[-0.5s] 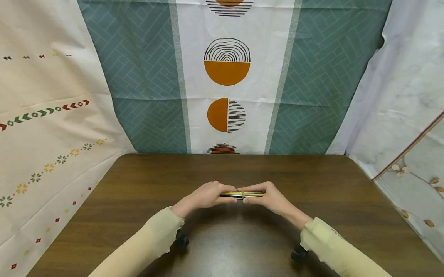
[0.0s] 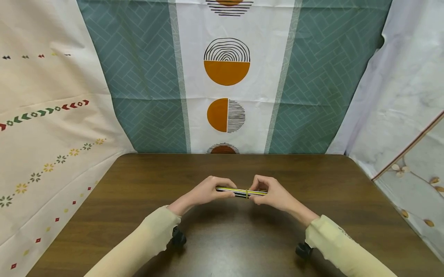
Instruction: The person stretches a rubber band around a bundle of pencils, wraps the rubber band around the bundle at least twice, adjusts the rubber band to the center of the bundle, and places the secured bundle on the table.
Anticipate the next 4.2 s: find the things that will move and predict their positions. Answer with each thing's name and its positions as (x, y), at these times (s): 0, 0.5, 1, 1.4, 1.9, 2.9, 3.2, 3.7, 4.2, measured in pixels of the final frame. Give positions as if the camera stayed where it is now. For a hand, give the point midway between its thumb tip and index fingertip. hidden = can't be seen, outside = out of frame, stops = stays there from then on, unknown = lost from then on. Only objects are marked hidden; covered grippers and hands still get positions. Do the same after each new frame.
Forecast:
bundle of pencils: (241, 192) (239, 194) (240, 193) (239, 194) (238, 193) (242, 178) stops
rubber band: (247, 194) (243, 195) (242, 193) (242, 195) (241, 193) (242, 178) stops
left hand: (234, 194) (233, 197) (232, 196) (233, 197) (233, 196) (219, 178) (219, 171) stops
right hand: (249, 197) (240, 196) (243, 197) (242, 199) (238, 197) (258, 180) (260, 175) stops

